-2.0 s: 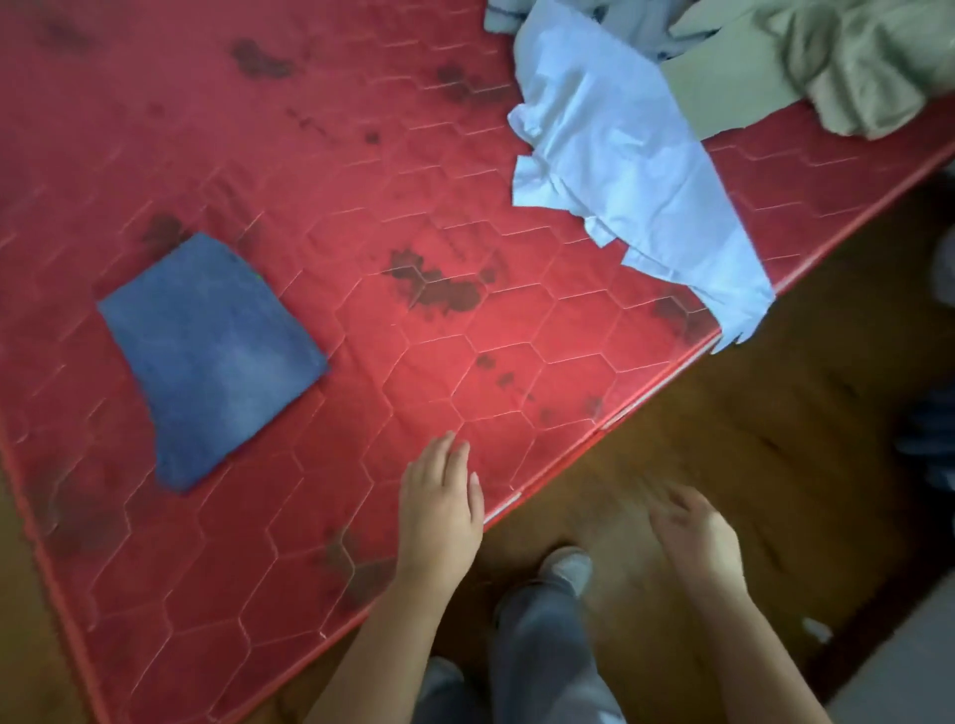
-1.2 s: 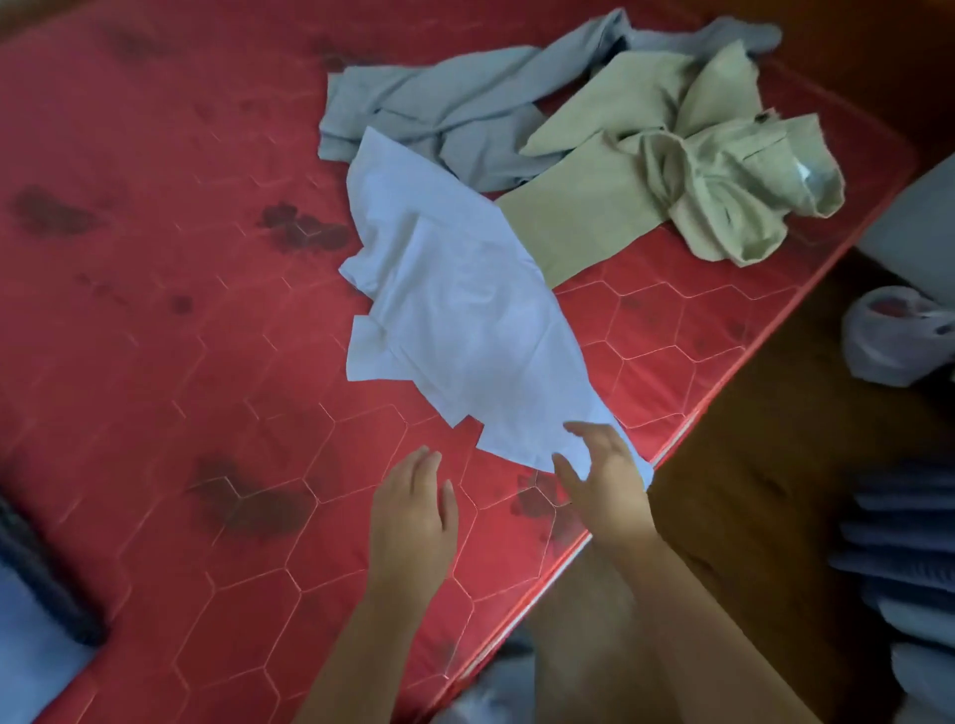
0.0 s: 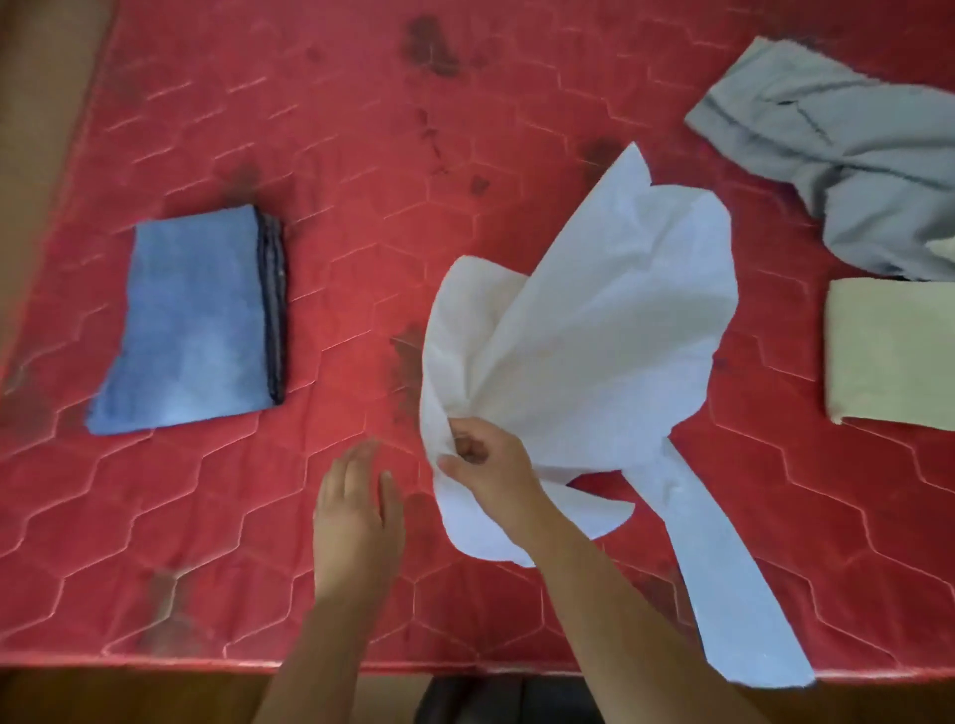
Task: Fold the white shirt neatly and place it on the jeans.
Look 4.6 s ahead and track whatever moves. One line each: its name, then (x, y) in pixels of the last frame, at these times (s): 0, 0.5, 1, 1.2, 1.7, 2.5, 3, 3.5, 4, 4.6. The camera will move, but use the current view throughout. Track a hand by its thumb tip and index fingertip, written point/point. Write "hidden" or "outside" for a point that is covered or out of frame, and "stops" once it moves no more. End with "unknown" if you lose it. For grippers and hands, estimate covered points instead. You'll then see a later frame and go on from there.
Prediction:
white button-up shirt: (589, 366) (490, 394) (424, 416) (371, 470) (297, 509) hidden hidden hidden hidden hidden
left hand: (383, 471)/(376, 444) (468, 461)/(445, 433) (442, 404)/(418, 365) (309, 406)/(314, 399) (210, 377)/(216, 388) unknown
right hand: (443, 464)/(432, 435) (571, 407)/(613, 366) (435, 364)/(426, 328) (343, 374)/(311, 338) (281, 391)/(275, 378) unknown

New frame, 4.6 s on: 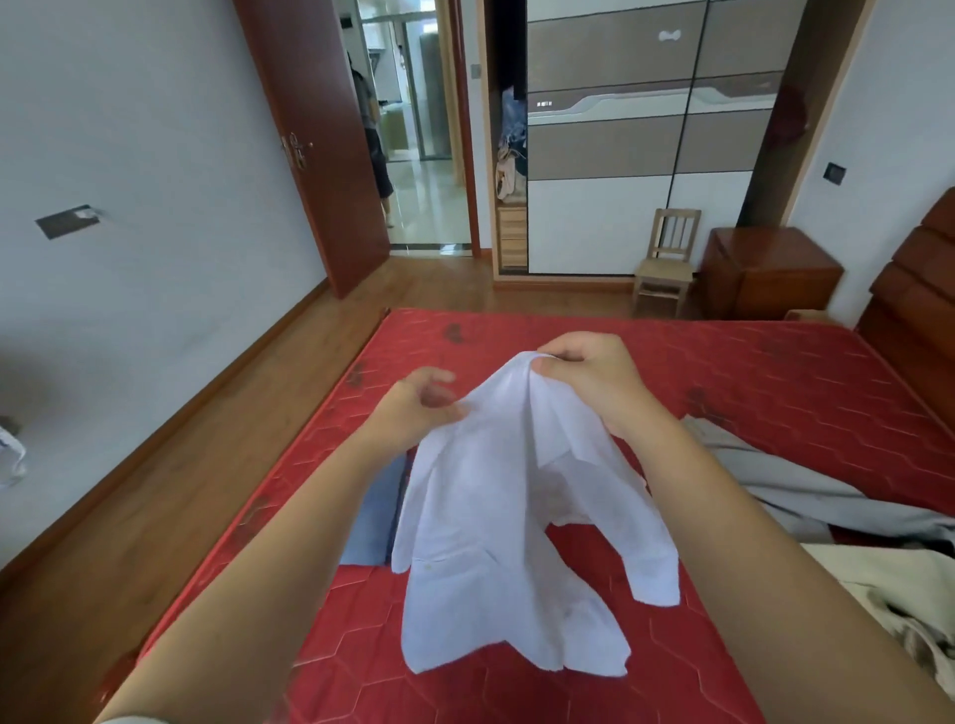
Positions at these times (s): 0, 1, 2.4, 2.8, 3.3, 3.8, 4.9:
white button-up shirt: (507, 515) (398, 544) (384, 527) (385, 470) (368, 502) outside (511, 576)
left hand: (464, 412)/(461, 390) (328, 524)/(340, 516) (369, 491)/(369, 479) (354, 407)/(367, 392) (324, 344)/(330, 362) (257, 410)/(257, 440) (475, 507)/(478, 508)
right hand: (536, 366)/(531, 362) (444, 551)/(439, 542) (445, 489)/(438, 492) (451, 423)/(445, 390) (490, 364)/(486, 388) (493, 469)/(515, 494) (547, 511)/(548, 508)

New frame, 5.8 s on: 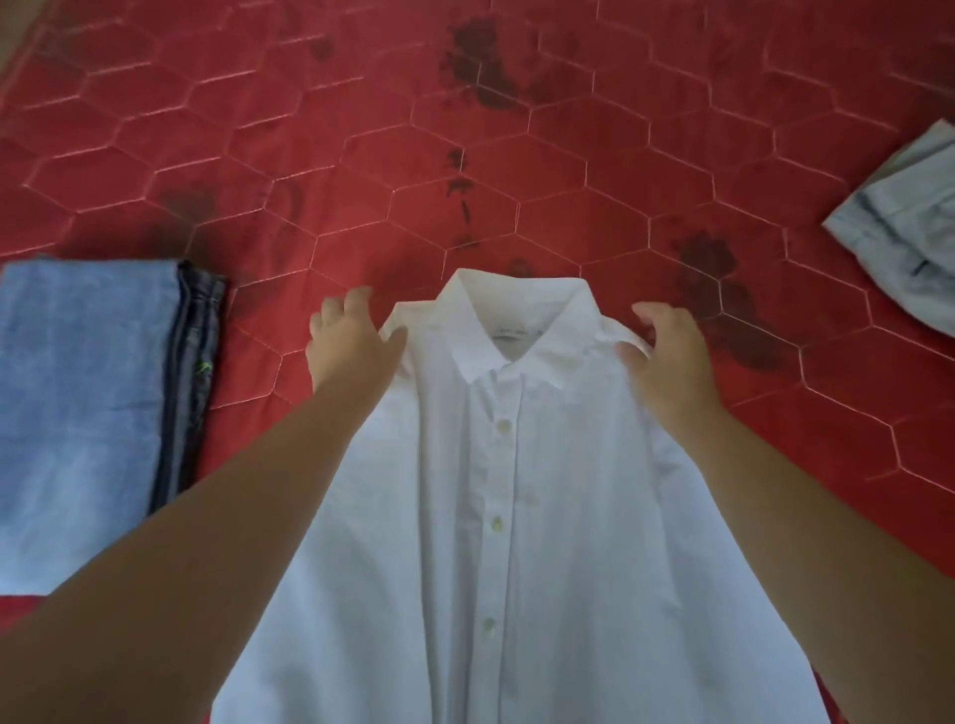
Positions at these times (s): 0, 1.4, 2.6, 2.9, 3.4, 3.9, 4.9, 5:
white button-up shirt: (522, 552) (495, 658) (471, 628) (454, 608) (439, 592) (431, 598) (442, 630) (458, 639)
left hand: (398, 323)/(370, 294) (226, 571)/(256, 543) (223, 572)/(183, 558) (223, 561)/(192, 536) (222, 568)/(200, 544) (220, 573)/(193, 554) (251, 642)/(238, 605) (275, 674)/(252, 629)
right hand: (622, 343)/(630, 310) (447, 569)/(442, 585) (386, 451)/(391, 441) (370, 418)/(402, 402) (348, 382)/(354, 323) (333, 385)/(348, 341) (391, 482)/(399, 441) (405, 564)/(426, 514)

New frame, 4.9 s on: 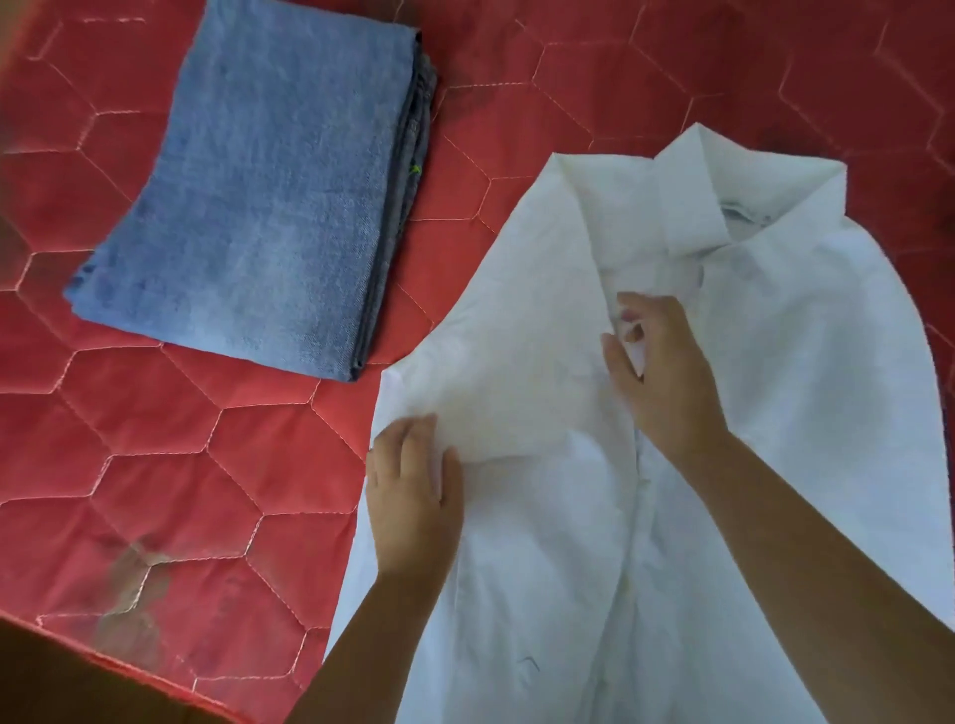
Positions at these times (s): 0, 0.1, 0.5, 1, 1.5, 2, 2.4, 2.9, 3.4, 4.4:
white button-up shirt: (649, 478) (656, 489) (667, 543) (664, 617) outside (730, 717) outside (646, 569) (640, 531) (661, 574)
left hand: (447, 447)/(430, 414) (463, 479)/(440, 437) (507, 581)/(485, 504) outside/(480, 690) outside outside outside (474, 474)/(467, 499) (461, 386)/(464, 371) (544, 645)/(537, 590)
right hand: (607, 334)/(619, 296) (603, 415)/(628, 375) (588, 566)/(631, 539) outside outside outside outside (565, 467)/(596, 442) (567, 382)/(574, 380) (754, 667)/(761, 621)

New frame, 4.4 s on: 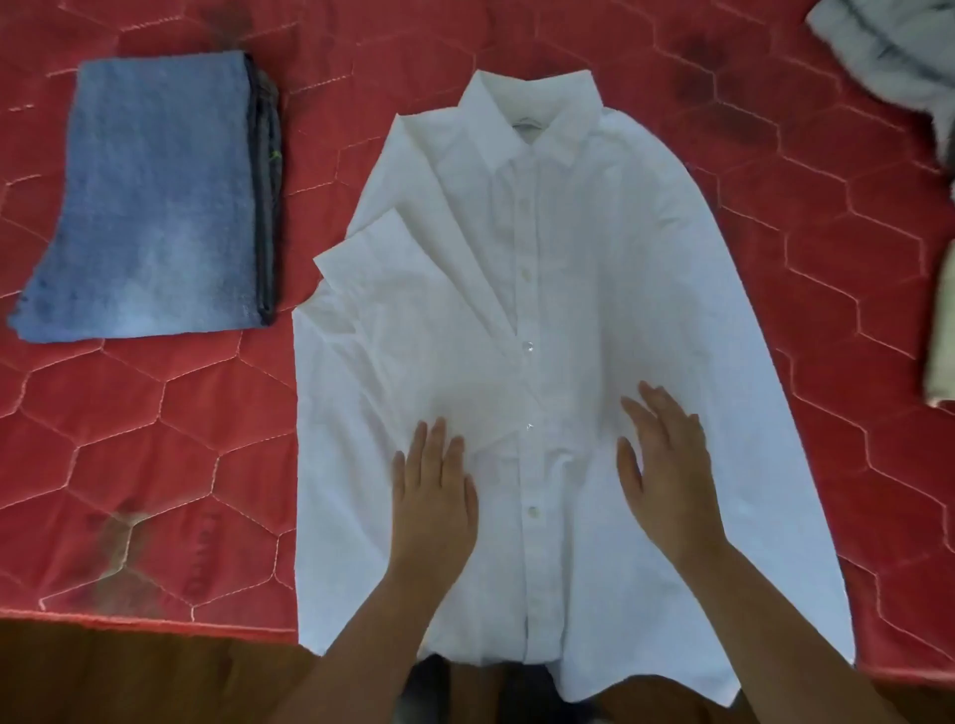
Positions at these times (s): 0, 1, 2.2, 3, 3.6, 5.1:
white button-up shirt: (545, 396) (605, 447) outside (537, 401) (503, 370) (524, 367)
left hand: (465, 471)/(456, 441) (820, 641)/(809, 592) outside (233, 263)/(327, 254) (319, 400)/(330, 369) (591, 343)/(576, 308)
right hand: (624, 432)/(624, 402) (917, 629)/(924, 633) outside (346, 284)/(318, 274) (424, 365)/(416, 366) (672, 367)/(672, 369)

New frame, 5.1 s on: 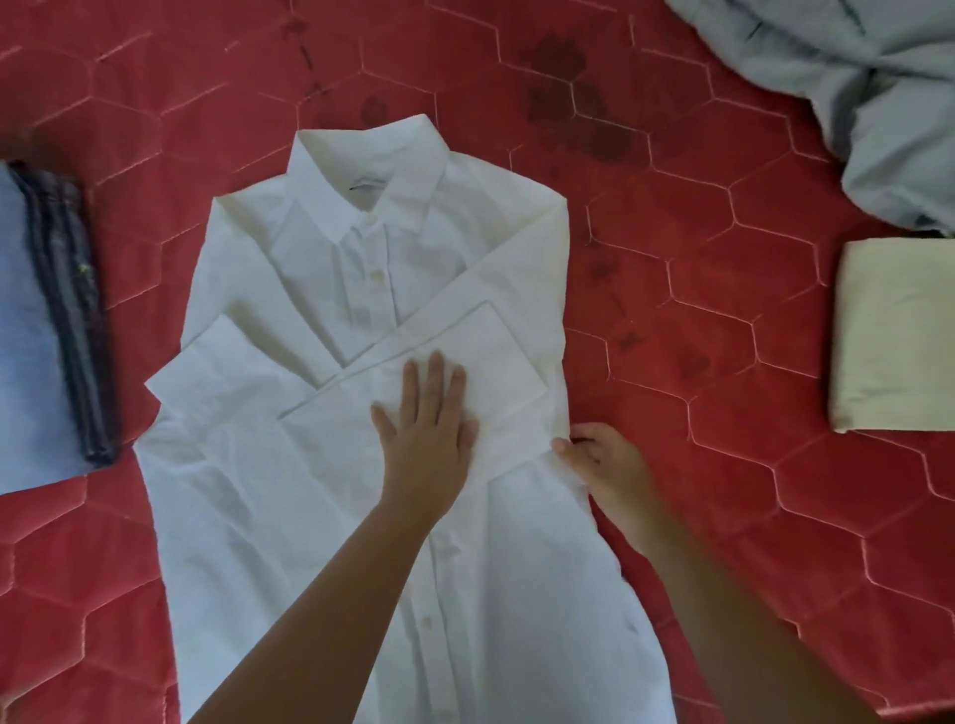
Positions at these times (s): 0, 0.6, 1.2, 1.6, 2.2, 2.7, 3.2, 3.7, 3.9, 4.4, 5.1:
white button-up shirt: (403, 455) (410, 448) (405, 440) (404, 432) (404, 429) (401, 438) (409, 483) (405, 487) (408, 489) (383, 507) (400, 514)
left hand: (468, 420)/(453, 377) (475, 420)/(456, 371) (474, 390)/(455, 349) (473, 396)/(456, 349) (439, 394)/(422, 343) (405, 440)/(388, 393) (355, 564)/(353, 509) (235, 664)/(199, 631) (210, 718)/(191, 704) outside (479, 700)/(465, 638)
right hand: (552, 439)/(559, 433) (573, 354)/(598, 348) (592, 252)/(591, 207) (572, 340)/(579, 346) (481, 311)/(486, 260) (442, 444)/(449, 396) (412, 557)/(426, 498) (351, 673)/(364, 609) (298, 720)/(305, 655) outside/(318, 658) (644, 709)/(681, 650)

